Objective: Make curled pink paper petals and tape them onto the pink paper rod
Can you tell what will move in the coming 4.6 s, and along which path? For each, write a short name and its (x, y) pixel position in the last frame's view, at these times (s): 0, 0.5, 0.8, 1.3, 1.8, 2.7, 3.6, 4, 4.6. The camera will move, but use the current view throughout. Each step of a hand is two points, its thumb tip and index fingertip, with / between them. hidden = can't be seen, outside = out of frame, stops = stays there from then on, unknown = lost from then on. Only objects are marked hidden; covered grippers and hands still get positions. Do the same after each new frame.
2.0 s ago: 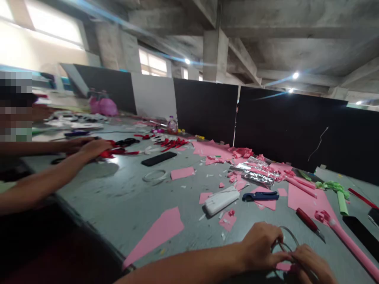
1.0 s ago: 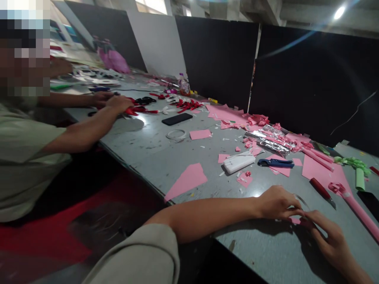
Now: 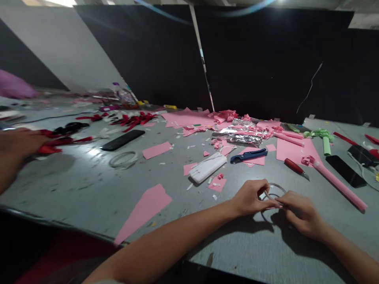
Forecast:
thin tape roll: (275, 195) (278, 192) (276, 191) (276, 191) (274, 191) (279, 187) (278, 192) stops
left hand: (281, 209)/(266, 197) (276, 200)/(273, 197) (275, 195)/(267, 195) (272, 187)/(267, 193) (275, 194)/(265, 195) (275, 201)/(273, 199) (279, 207)/(272, 207) stops
right hand: (283, 208)/(273, 203) (284, 203)/(275, 206) (286, 201)/(276, 201) (288, 199)/(278, 198) (285, 201)/(279, 202) (283, 204)/(275, 203) (280, 211)/(280, 216) (282, 212)/(280, 215) (282, 215)/(279, 216)

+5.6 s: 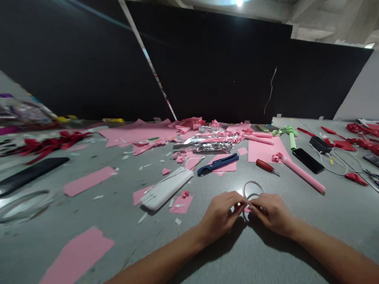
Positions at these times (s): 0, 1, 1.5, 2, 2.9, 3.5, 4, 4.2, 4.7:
thin tape roll: (253, 192) (255, 189) (253, 188) (255, 187) (256, 187) (259, 191) (260, 185) (260, 186) (265, 179)
left hand: (245, 205)/(246, 207) (247, 206)/(248, 197) (245, 202)/(248, 202) (246, 201)/(247, 203) (244, 198)/(245, 204) (225, 176)/(227, 182) (242, 196)/(244, 199) (244, 198)/(246, 201) (244, 199)/(248, 196)
right hand: (249, 207)/(249, 212) (249, 205)/(246, 208) (250, 202)/(246, 205) (251, 201)/(247, 204) (252, 205)/(245, 199) (258, 205)/(249, 201) (264, 187)/(259, 187) (263, 191)/(255, 189) (254, 198)/(254, 205)

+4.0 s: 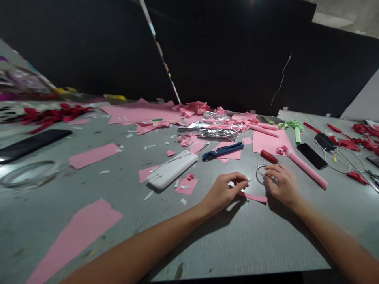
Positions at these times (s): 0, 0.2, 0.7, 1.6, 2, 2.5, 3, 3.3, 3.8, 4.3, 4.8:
narrow pink paper strip: (255, 197) (255, 197) (255, 197) (256, 187) (249, 198) (247, 192) (250, 187) (252, 189) (254, 191) (253, 185) (254, 188)
left hand: (248, 183)/(249, 186) (249, 185)/(250, 188) (249, 186)/(252, 184) (250, 189)/(246, 193) (256, 196)/(249, 206) (257, 187)/(250, 198) (250, 188)/(249, 192) (246, 192)/(247, 196) (252, 192)/(252, 193) (253, 186)/(254, 193) (253, 190)/(255, 195)
right hand: (268, 177)/(262, 176) (267, 181)/(259, 178) (258, 186)/(258, 193) (261, 185)/(260, 166) (255, 194)/(253, 174) (258, 188)/(259, 192) (259, 184)/(260, 181) (256, 190)/(256, 181) (255, 190)/(256, 181) (260, 185)/(260, 188) (256, 189)/(258, 182)

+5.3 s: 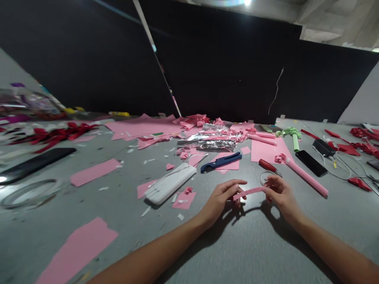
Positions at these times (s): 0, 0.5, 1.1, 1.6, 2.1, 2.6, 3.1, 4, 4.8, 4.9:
narrow pink paper strip: (249, 192) (241, 193) (240, 187) (237, 189) (248, 188) (245, 195) (247, 195) (251, 200) stops
left hand: (243, 186)/(247, 185) (249, 200)/(249, 202) (248, 196)/(245, 197) (251, 196)/(242, 197) (240, 188)/(240, 177) (244, 199)/(248, 199) (247, 198)/(251, 196) (250, 204)/(253, 204) stops
right hand: (262, 188)/(265, 182) (264, 185)/(265, 180) (257, 194)/(252, 190) (254, 199)/(253, 177) (255, 196)/(254, 176) (257, 195)/(254, 189) (256, 197)/(255, 201) (254, 199)/(252, 205) (254, 202)/(252, 207) (254, 202)/(252, 206)

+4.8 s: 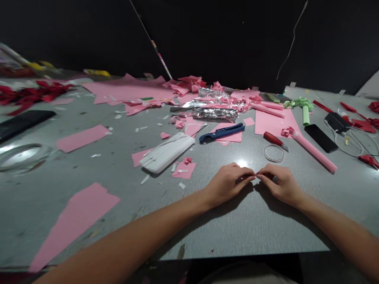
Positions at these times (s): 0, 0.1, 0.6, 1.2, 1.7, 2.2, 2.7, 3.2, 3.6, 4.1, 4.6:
left hand: (253, 177)/(255, 178) (253, 177)/(255, 178) (253, 176)/(254, 178) (256, 176)/(254, 182) (258, 177)/(257, 184) (259, 175)/(253, 181) (257, 176)/(253, 184) (259, 177)/(256, 186) (251, 177)/(253, 179) stops
right hand: (258, 175)/(255, 179) (258, 175)/(255, 179) (258, 173)/(259, 176) (261, 170)/(257, 178) (259, 170)/(256, 181) (254, 179)/(256, 185) (253, 179)/(256, 185) (254, 180)/(259, 186) (254, 178)/(255, 185) (254, 181)/(252, 187) (253, 182)/(252, 187)

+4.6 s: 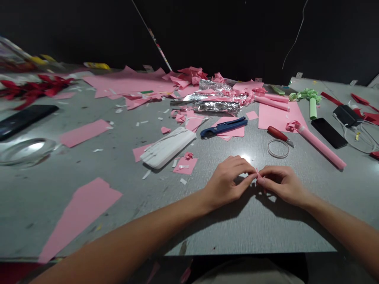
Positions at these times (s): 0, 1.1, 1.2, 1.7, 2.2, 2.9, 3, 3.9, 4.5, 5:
narrow pink paper strip: (258, 176) (258, 176) (258, 176) (258, 175) (258, 175) (258, 177) (259, 176) (259, 179) (261, 183) (259, 178)
right hand: (257, 179)/(255, 184) (257, 179)/(255, 185) (257, 179)/(255, 185) (258, 178)/(255, 187) (258, 182)/(253, 187) (259, 181)/(255, 188) (259, 180)/(256, 188) (256, 179)/(258, 189) (256, 181)/(260, 192) (255, 180)/(257, 188)

